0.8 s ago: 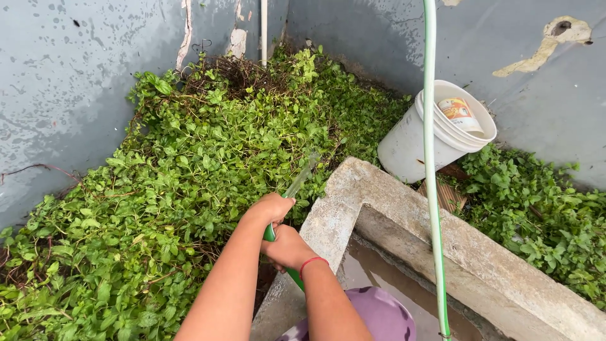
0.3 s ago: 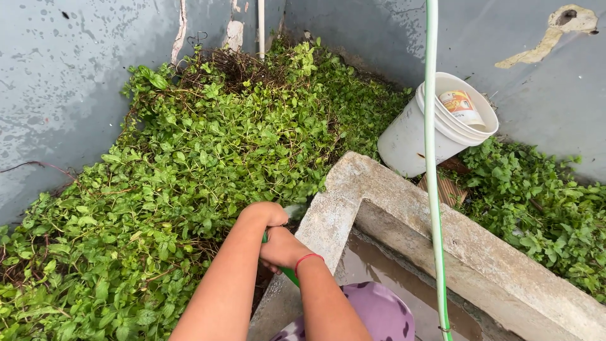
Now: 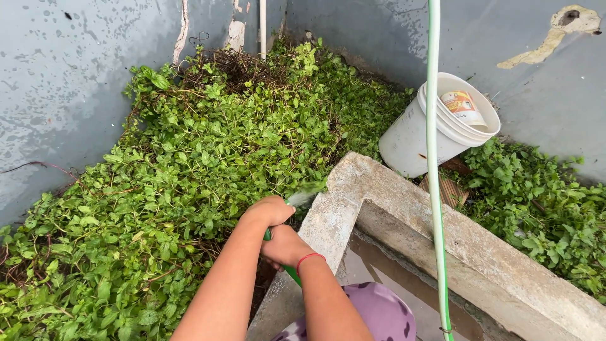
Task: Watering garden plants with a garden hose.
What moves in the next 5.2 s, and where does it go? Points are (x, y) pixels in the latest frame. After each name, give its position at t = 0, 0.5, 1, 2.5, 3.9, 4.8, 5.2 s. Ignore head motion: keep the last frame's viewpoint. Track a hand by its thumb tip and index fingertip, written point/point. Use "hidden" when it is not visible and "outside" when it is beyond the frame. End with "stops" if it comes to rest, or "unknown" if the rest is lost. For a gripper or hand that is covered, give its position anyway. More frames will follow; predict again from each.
green and white garden hose: (268, 235) (275, 231) (279, 226) (396, 223) (502, 237) (515, 239) (520, 239)
left hand: (291, 211)/(280, 213) (299, 194)/(284, 206) (297, 183)/(285, 195) (450, 176)/(426, 189) (530, 178)/(515, 192) (549, 193)/(538, 204) (564, 197)/(552, 208)
right hand: (257, 248)/(265, 249) (261, 241)/(265, 241) (262, 235)/(267, 237) (387, 207)/(378, 216) (483, 240)/(484, 248) (492, 238)/(493, 241) (496, 236)/(495, 238)

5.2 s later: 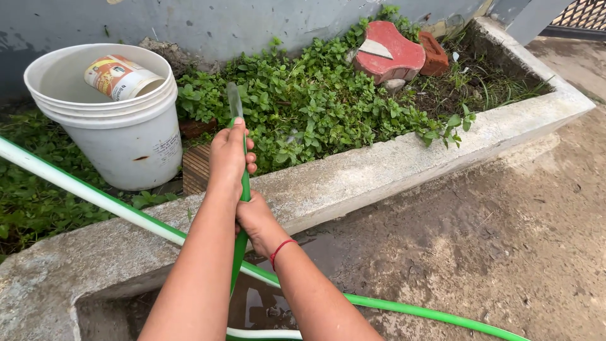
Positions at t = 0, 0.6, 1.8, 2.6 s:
green and white garden hose: (245, 187) (257, 186) (258, 183) (260, 181)
left hand: (239, 119)/(246, 135) (263, 126)/(268, 136) (245, 116)/(257, 132) (260, 117)/(270, 131)
right hand: (227, 201)/(227, 204) (237, 204)/(238, 202) (241, 197)/(240, 197) (242, 188)/(248, 202)

